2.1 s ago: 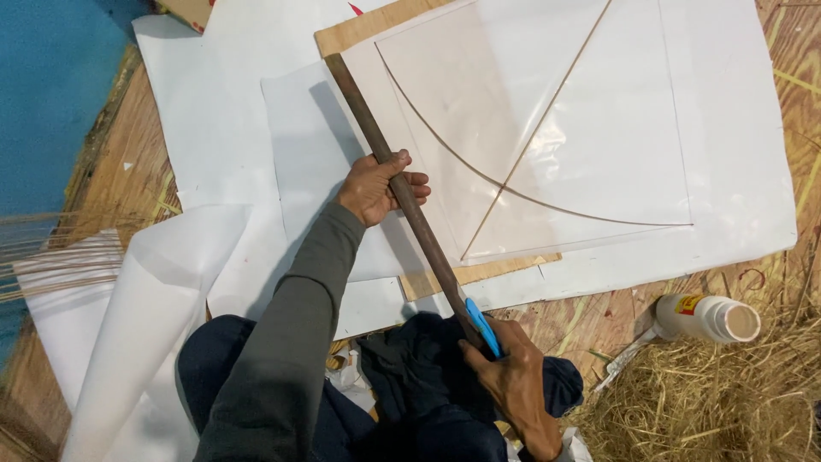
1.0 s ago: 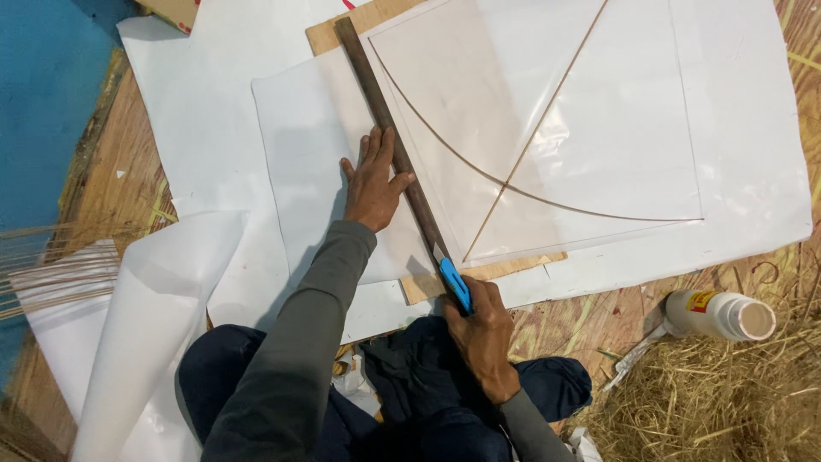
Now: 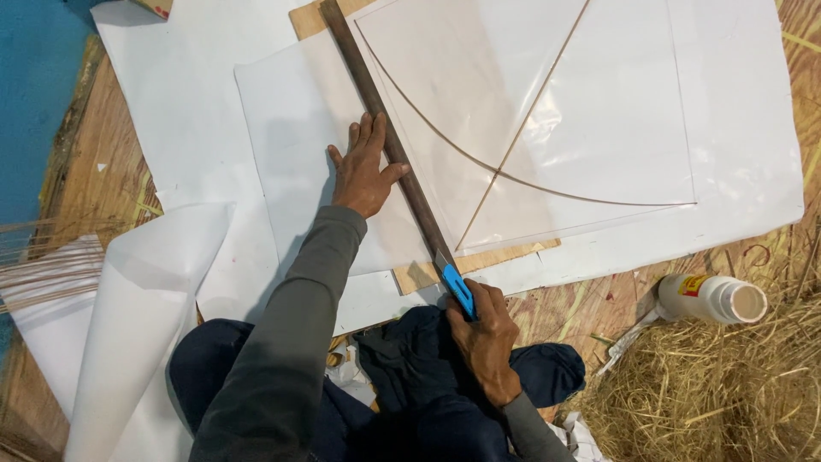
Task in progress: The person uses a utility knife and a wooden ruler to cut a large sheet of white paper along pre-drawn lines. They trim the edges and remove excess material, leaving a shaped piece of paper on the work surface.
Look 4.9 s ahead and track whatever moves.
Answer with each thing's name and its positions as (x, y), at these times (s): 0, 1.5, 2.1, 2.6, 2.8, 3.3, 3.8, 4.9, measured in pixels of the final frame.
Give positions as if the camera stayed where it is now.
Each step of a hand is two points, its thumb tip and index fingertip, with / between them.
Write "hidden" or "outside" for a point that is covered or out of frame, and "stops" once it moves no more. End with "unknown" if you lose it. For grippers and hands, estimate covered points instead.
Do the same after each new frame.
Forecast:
blue utility knife: (458, 290) (458, 288) (458, 289) (459, 289) (459, 289) (460, 289) (461, 288) (495, 272)
right hand: (450, 304)/(465, 282) (449, 302)/(464, 280) (447, 303)/(462, 281) (447, 305)/(463, 282) (447, 303)/(463, 281) (449, 303)/(463, 281) (450, 303)/(463, 282) (467, 289)/(489, 264)

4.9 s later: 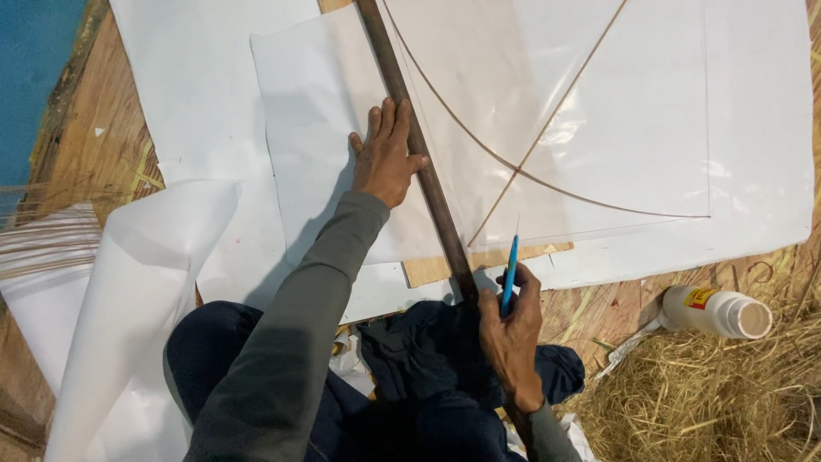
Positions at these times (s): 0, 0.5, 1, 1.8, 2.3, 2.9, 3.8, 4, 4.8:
blue utility knife: (511, 272) (426, 63) (396, 24) (397, 38) (410, 75) (429, 130) (461, 225) (468, 244) (490, 305)
left hand: (426, 155)/(403, 104) (425, 147)/(407, 100) (439, 173)/(413, 107) (435, 170)/(412, 107) (430, 168)/(410, 108) (419, 164)/(406, 105) (430, 166)/(407, 103) (428, 165)/(406, 103) (418, 164)/(402, 101)
right hand: (481, 287)/(505, 263) (435, 96)/(434, 73) (406, 50)/(403, 30) (410, 69)/(405, 63) (424, 106)/(417, 89) (443, 161)/(436, 157) (470, 256)/(466, 230) (476, 275)/(472, 248) (500, 337)/(495, 305)

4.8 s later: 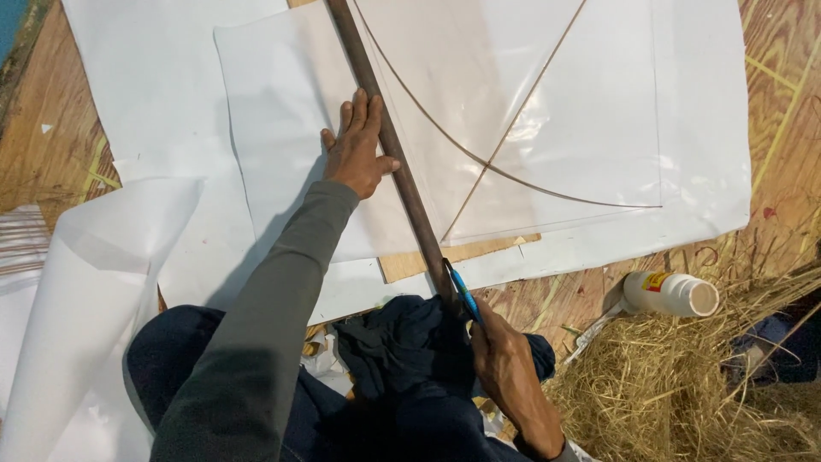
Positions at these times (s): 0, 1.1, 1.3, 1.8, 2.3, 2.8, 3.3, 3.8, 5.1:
dark wooden ruler: (391, 149) (365, 133) (377, 134) (502, 115) (420, 113) (432, 115) (458, 154) stops
blue utility knife: (466, 296) (428, 287) (434, 287) (500, 270) (467, 265) (471, 266) (528, 301) (581, 317) (581, 317)
white paper offcut: (301, 136) (305, 141) (308, 138) (316, 131) (298, 129) (216, 92) (342, 303) (498, 359) hidden
left hand: (391, 160)/(374, 98) (340, 270)/(296, 206) (353, 270)/(329, 212) (337, 244)/(339, 221) (270, 223)/(269, 205) (144, 226)/(128, 206) (265, 315)/(255, 287) (416, 353)/(429, 344) (474, 348)/(476, 337)
right hand: (476, 327)/(470, 297) (413, 316)/(419, 295) (418, 313)/(424, 290) (472, 291)/(481, 282) (462, 293)/(476, 260) (463, 294)/(478, 255) (501, 324)/(524, 291) (508, 362)/(523, 328) (538, 358)/(559, 333)

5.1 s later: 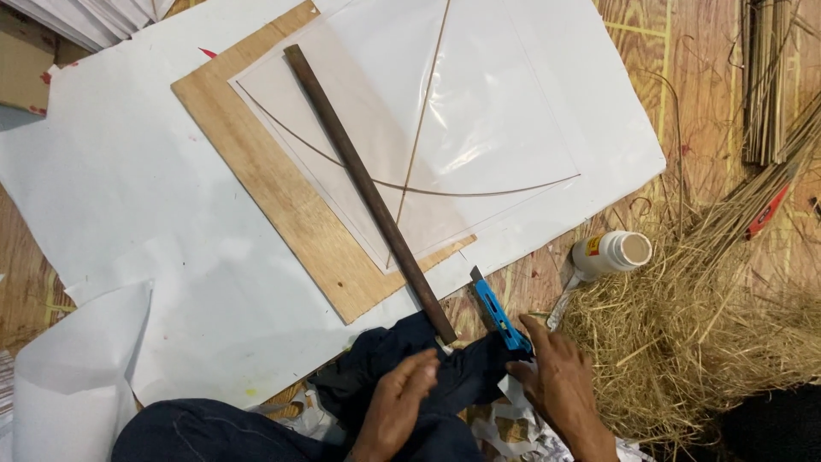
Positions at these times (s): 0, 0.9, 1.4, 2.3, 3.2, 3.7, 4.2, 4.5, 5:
dark wooden ruler: (369, 193) (539, 163) (592, 206) (584, 199) stops
translucent paper kite with bamboo frame: (419, 118) (419, 118) (419, 118) (365, 132) (356, 130) (355, 131) (345, 129) (321, 131) (318, 137)
left hand: (434, 365)/(441, 353) (381, 308)/(381, 298) (388, 267)/(393, 272) (278, 268)/(276, 276) (248, 257)/(242, 266) (244, 254)/(240, 259) (220, 248)/(217, 252) (169, 237)/(170, 243) (150, 232)/(150, 237)
right hand: (505, 355)/(517, 324) (512, 340)/(524, 327) (543, 327)/(550, 326) (519, 317)/(551, 291) (502, 245)/(521, 227) (503, 250)/(520, 235) (501, 234)/(516, 223) (503, 152)/(513, 136) (495, 27)/(486, 2)

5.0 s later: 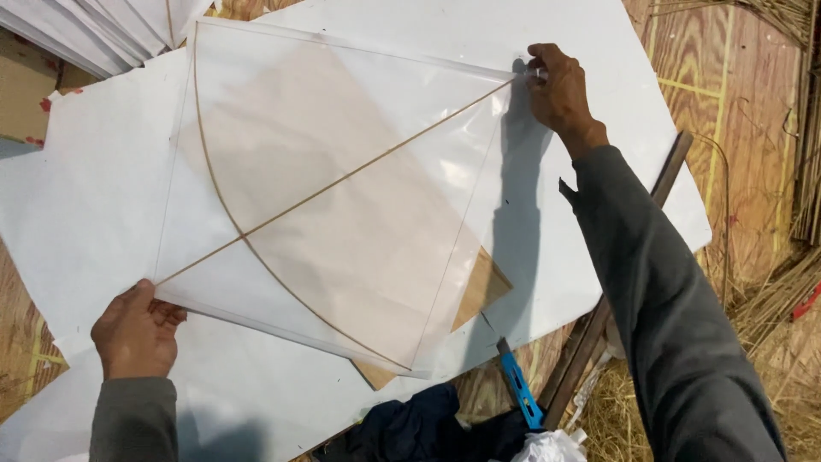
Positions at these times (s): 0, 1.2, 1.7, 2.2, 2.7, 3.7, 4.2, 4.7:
translucent paper kite with bamboo frame: (340, 180) (407, 131) (415, 153) (409, 140) (396, 116) (405, 100) (399, 100) (394, 94)
left hand: (151, 280)/(151, 286) (229, 273)/(207, 256) (239, 262)/(233, 261) (261, 293)/(262, 299) (234, 227)/(224, 230) (227, 175)/(204, 174) (216, 181)/(193, 178) (304, 222)/(272, 194)
right hand: (541, 77)/(534, 51) (554, 302)/(573, 280) (559, 331)/(575, 313) (537, 329)/(552, 312) (510, 312)/(525, 297) (489, 291)/(515, 278) (484, 299)/(512, 283) (555, 374)/(588, 366)

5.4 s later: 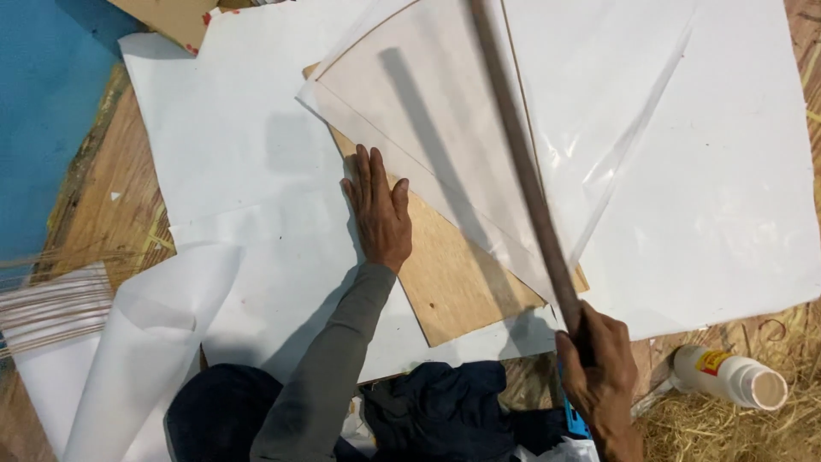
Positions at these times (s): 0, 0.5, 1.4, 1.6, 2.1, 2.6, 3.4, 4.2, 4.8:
dark wooden ruler: (529, 180) (421, 192) (431, 199) (435, 201) stops
translucent paper kite with bamboo frame: (516, 64) (516, 64) (516, 64) (518, 68) (516, 68) (524, 69) (522, 69) (530, 84) (530, 84)
left hand: (402, 183)/(376, 152) (415, 185)/(374, 150) (427, 186)/(389, 152) (426, 187)/(384, 150) (427, 188)/(389, 150) (433, 191)/(402, 150) (425, 189)/(394, 151) (436, 195)/(409, 152) (435, 191)/(410, 155)
right hand: (568, 337)/(588, 306) (522, 299)/(521, 263) (548, 211)/(554, 194) (541, 170)/(546, 164) (540, 165)/(544, 167) (595, 174)/(619, 162) (609, 177)/(626, 178) (565, 283)/(592, 262) (555, 320)/(567, 300)

